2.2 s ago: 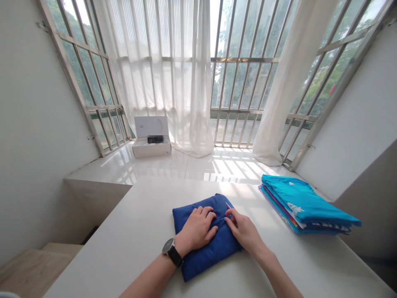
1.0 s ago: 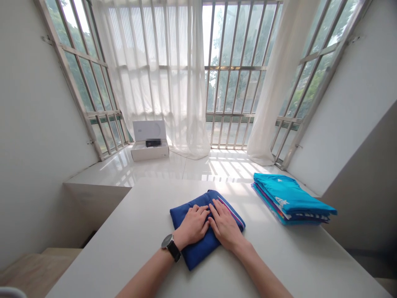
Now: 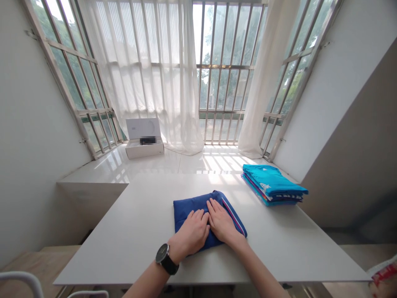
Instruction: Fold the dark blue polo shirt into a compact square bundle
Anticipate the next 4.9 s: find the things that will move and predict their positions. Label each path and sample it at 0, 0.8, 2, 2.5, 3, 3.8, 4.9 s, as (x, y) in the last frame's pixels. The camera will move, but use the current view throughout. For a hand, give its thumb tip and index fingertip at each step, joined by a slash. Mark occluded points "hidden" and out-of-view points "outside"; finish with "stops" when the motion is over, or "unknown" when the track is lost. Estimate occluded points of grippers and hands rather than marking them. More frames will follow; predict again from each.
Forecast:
dark blue polo shirt: (208, 220) (212, 257) (278, 185) (276, 173) (273, 176) (219, 198) (179, 194)
blue marathon shirt: (285, 198) (285, 198) (285, 198) (285, 198) (288, 199) (232, 226) (173, 206)
left hand: (209, 226)/(210, 217) (223, 291)/(231, 258) (255, 167)/(263, 171) (267, 164)/(268, 165) (278, 180)/(267, 177) (210, 202)/(195, 190) (170, 202)/(166, 187)
right hand: (209, 215)/(207, 202) (228, 236)/(227, 246) (281, 169)/(274, 169) unknown

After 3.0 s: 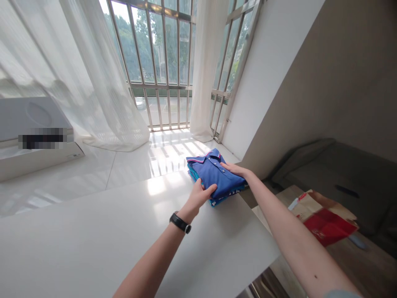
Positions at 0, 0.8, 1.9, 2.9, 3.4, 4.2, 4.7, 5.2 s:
dark blue polo shirt: (216, 174) (136, 251) outside outside hidden hidden hidden hidden
turquoise shirt with white logo: (213, 184) (213, 184) (213, 184) (72, 279) (190, 212) hidden hidden hidden
cyan blue shirt with crest: hidden hidden hidden hidden outside outside (154, 237) outside
blue marathon shirt: (230, 194) outside hidden hidden hidden hidden outside outside
left hand: (219, 184)/(210, 177) (108, 279)/(102, 239) outside/(2, 284) (23, 274)/(29, 273) (46, 261)/(63, 246) outside (43, 271)/(49, 271) outside
right hand: (220, 163)/(219, 165) (157, 224)/(161, 213) (10, 287)/(36, 244) (140, 227)/(140, 183) (144, 171)/(159, 169) outside (154, 163)/(159, 146) (17, 259)/(86, 236)

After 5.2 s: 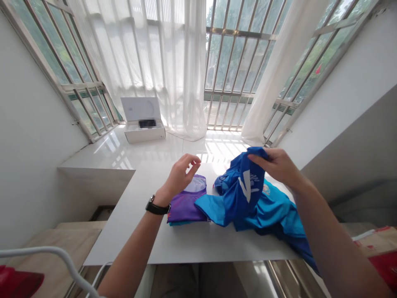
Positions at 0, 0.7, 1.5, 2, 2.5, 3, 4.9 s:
blue marathon shirt: (241, 189) (278, 200) hidden hidden hidden hidden hidden
purple shirt: (187, 203) (204, 198) (261, 219) (261, 219) (261, 219) (261, 219) (229, 240)
dark navy shirt: hidden hidden (190, 200) (233, 186) (255, 191) (255, 191) (199, 189)
turquoise shirt with red star badge: (180, 223) (180, 223) (180, 223) (180, 223) (190, 206) (190, 207) (226, 206)
left hand: (199, 167)/(201, 167) (211, 179)/(213, 183) (191, 185)/(187, 182) (193, 174)/(194, 170) (187, 195)/(185, 196) (175, 197)/(176, 199) (177, 189)/(169, 170)
right hand: (246, 159)/(246, 165) (208, 195)/(204, 180) (254, 164)/(253, 163) (241, 160)/(239, 159) (263, 161)/(263, 153) (189, 211)/(186, 199) (238, 191)/(237, 185)

